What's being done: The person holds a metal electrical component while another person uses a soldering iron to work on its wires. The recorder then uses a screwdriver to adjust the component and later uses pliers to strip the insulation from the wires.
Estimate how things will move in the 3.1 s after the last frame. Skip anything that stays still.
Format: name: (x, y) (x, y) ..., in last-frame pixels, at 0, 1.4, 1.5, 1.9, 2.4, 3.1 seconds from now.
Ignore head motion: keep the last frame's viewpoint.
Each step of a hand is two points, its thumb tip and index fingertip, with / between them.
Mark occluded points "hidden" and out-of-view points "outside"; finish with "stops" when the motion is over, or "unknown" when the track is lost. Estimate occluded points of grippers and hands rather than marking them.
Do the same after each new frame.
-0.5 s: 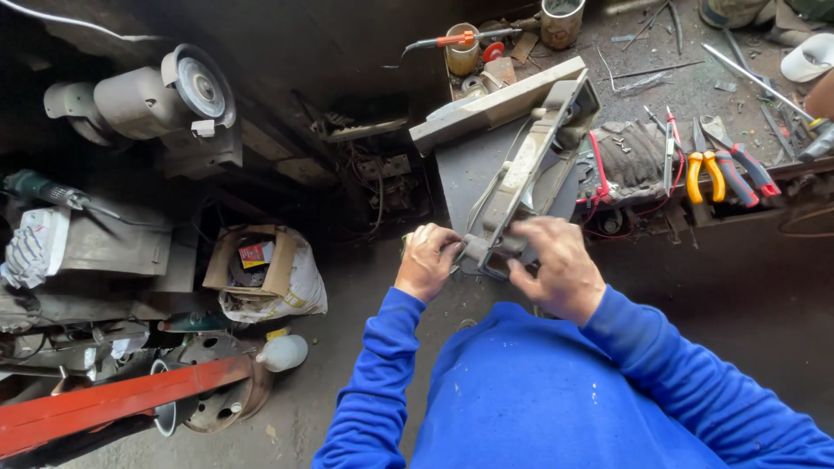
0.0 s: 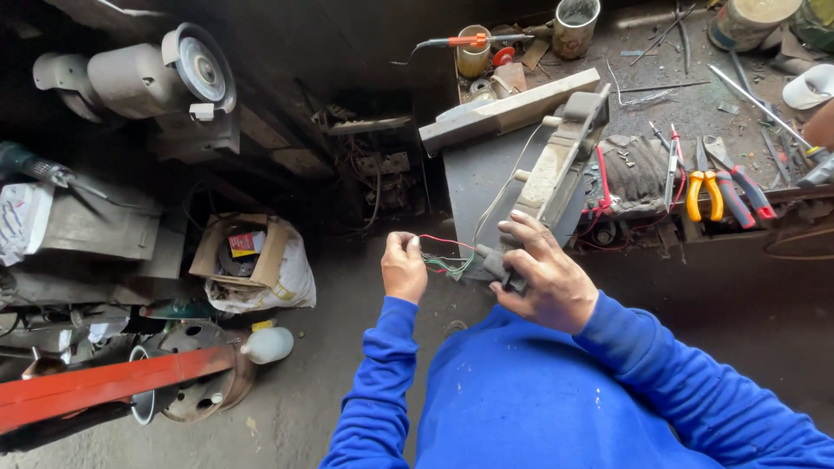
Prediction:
left hand: (416, 239)/(415, 238) (477, 248)/(479, 234) (476, 248)/(478, 236) (464, 249)/(477, 241) (463, 251)/(479, 244) (472, 254)/(480, 246)
right hand: (491, 281)/(506, 262) (510, 278)/(514, 247) (510, 277)/(514, 247) (509, 274)/(511, 248) (508, 274)/(506, 249) (504, 282)/(510, 241)

